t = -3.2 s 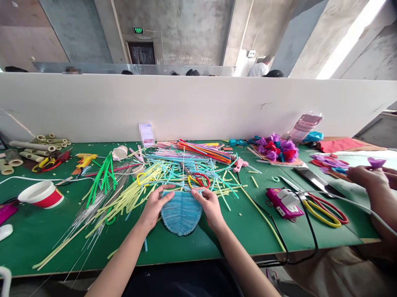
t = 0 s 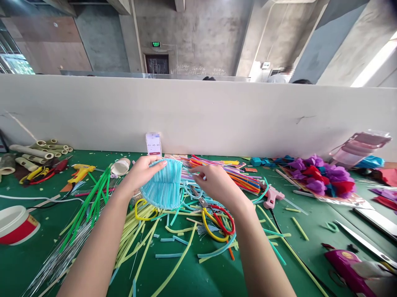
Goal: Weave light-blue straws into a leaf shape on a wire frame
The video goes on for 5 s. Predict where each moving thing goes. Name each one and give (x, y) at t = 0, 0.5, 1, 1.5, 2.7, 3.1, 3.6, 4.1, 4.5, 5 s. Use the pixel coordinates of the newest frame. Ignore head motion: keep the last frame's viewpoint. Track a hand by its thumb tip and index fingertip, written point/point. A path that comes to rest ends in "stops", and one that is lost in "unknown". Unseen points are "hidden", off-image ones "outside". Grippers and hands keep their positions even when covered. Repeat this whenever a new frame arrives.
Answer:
light-blue woven leaf on wire frame: (164, 185) (167, 186) (162, 186) (167, 183) (152, 178) (153, 185) (154, 190) (157, 191) (158, 190) (153, 182)
light-blue fuzzy straw: (192, 177) (190, 172) (193, 173) (197, 174) (188, 167) (190, 176) (189, 183) (190, 182) (191, 181) (186, 180)
left hand: (170, 163)/(168, 163) (174, 165)/(176, 164) (171, 171)/(173, 167) (173, 176)/(173, 173) (154, 154)/(153, 147) (157, 158)/(159, 151) (162, 160)/(162, 158) (164, 161)/(163, 164) (166, 162)/(165, 164) (157, 154)/(158, 154)
right hand: (197, 176)/(187, 173) (193, 170)/(190, 165) unknown

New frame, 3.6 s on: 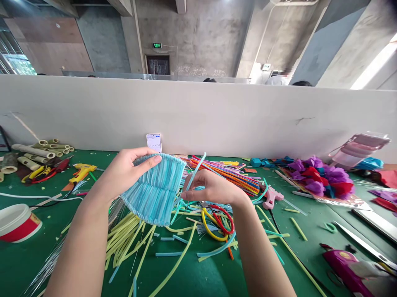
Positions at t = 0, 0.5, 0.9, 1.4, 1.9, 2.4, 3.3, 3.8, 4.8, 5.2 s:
light-blue woven leaf on wire frame: (156, 189) (158, 190) (159, 189) (154, 181) (157, 183) (161, 183) (188, 134) (178, 139) (178, 136) (178, 135)
light-blue fuzzy straw: (189, 182) (191, 182) (191, 180) (186, 179) (186, 179) (185, 173) (213, 141) (203, 148) (206, 150) (210, 148)
left hand: (163, 159)/(163, 158) (165, 161)/(164, 163) (167, 161)/(166, 164) (159, 154)/(159, 154) (163, 155)/(162, 154) (167, 156)/(165, 156) (182, 161)/(182, 159) (183, 159)/(180, 156) (184, 156)/(180, 154) (182, 158)/(178, 156)
right hand: (182, 198)/(183, 201) (182, 198)/(182, 201) (182, 196)/(180, 198) (188, 185)/(186, 185) (186, 188)/(183, 185) (182, 186)/(181, 181) (198, 152)/(200, 155) (192, 154)/(191, 160) (194, 153)/(201, 156) (205, 148)/(209, 152)

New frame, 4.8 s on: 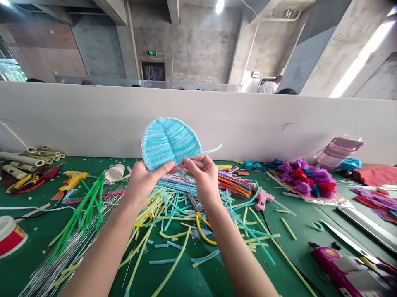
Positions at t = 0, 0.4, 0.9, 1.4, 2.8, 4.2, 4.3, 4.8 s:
light-blue woven leaf on wire frame: (170, 143) (170, 142) (164, 146) (164, 148) (167, 148) (187, 142) (188, 141) (187, 146)
light-blue fuzzy straw: (197, 155) (200, 154) (205, 151) (229, 149) (184, 163) (190, 166) stops
left hand: (176, 162)/(173, 159) (174, 164)/(170, 161) (167, 157)/(165, 152) (166, 158)/(164, 154) (170, 158)/(168, 155) (175, 166)/(175, 170) (176, 169)/(175, 171) (176, 176)/(175, 171)
right hand: (185, 158)/(192, 162) (196, 154)/(200, 158) (198, 153)/(201, 156) (199, 154)/(199, 153) (201, 151)/(195, 156) (190, 158)/(190, 166) (191, 158)/(190, 166) (188, 163)/(186, 167)

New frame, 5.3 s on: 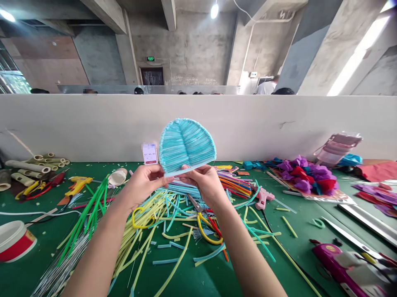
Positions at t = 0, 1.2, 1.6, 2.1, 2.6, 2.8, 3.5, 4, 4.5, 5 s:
light-blue woven leaf on wire frame: (187, 146) (180, 147) (198, 139) (192, 141) (196, 140) (197, 138) (198, 138) (201, 137) (194, 140) (193, 140)
light-blue fuzzy straw: (188, 169) (175, 178) (204, 156) (195, 159) (199, 160) (198, 162) (197, 163) (199, 163) (192, 163) (189, 165)
left hand: (175, 179)/(171, 180) (168, 173)/(164, 174) (166, 170)/(168, 163) (166, 167)/(166, 167) (168, 167)/(168, 161) (169, 167)/(168, 163) (170, 164)/(170, 163) (172, 162)/(178, 164) (171, 166)/(173, 167) (169, 165)/(169, 167)
right hand: (184, 166)/(183, 169) (175, 171)/(179, 176) (194, 155)/(189, 163) (186, 159)/(184, 164) (193, 157)/(191, 157) (193, 158)/(192, 158) (192, 158)/(190, 160) (194, 158)/(193, 160) (188, 161)/(188, 164) (186, 162)/(186, 163)

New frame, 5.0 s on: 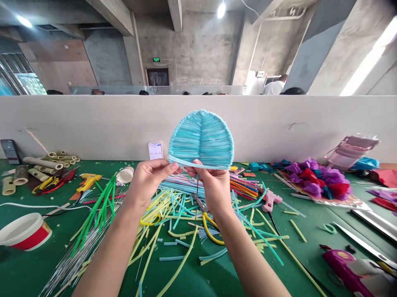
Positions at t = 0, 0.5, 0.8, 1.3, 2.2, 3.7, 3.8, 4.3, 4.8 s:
light-blue woven leaf on wire frame: (202, 140) (172, 150) (170, 147) (170, 163) (168, 187) (166, 179) (164, 175) (154, 159) (151, 157)
light-blue fuzzy straw: (197, 165) (174, 173) (170, 165) (188, 175) (188, 187) (183, 187) (184, 181) (172, 157) (169, 152)
left hand: (178, 165)/(178, 167) (162, 151)/(164, 147) (160, 151)/(159, 145) (161, 158)/(159, 148) (171, 172)/(169, 173) (165, 160)/(165, 161) (159, 156)/(160, 155) (140, 146)/(142, 146) (136, 148)/(138, 148)
right hand: (194, 162)/(194, 163) (182, 173)/(184, 166) (196, 160)/(193, 165) (202, 158)/(198, 161) (190, 166)/(189, 169) (193, 162)/(191, 163) (197, 160)/(197, 157) (183, 166)/(182, 175) (185, 166)/(182, 173)

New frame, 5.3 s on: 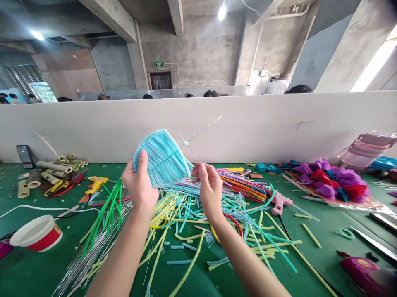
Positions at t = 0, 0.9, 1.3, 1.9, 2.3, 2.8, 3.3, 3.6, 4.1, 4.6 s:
light-blue woven leaf on wire frame: (161, 159) (168, 161) (160, 160) (161, 159) (190, 198) (192, 200) (194, 202) (197, 198) (200, 201) (197, 202)
light-blue fuzzy straw: (179, 152) (196, 161) (186, 156) (192, 157) hidden hidden hidden hidden hidden hidden
left hand: (145, 152)/(146, 150) (155, 156)/(157, 163) (144, 152)/(147, 157) (145, 155)/(146, 161) (160, 164)/(191, 172) (196, 175)/(191, 172) (196, 177)/(193, 176) (192, 174)/(193, 170) (198, 184)/(199, 183) (197, 186)/(195, 187)
right hand: (203, 166)/(195, 166) (193, 168)/(195, 178) (192, 170)/(188, 175) (191, 169)/(191, 175) (207, 163)/(205, 163) (196, 173)/(190, 171) (197, 173)/(193, 176) (196, 173)/(188, 171) (196, 179)/(193, 177) (195, 184)/(192, 182)

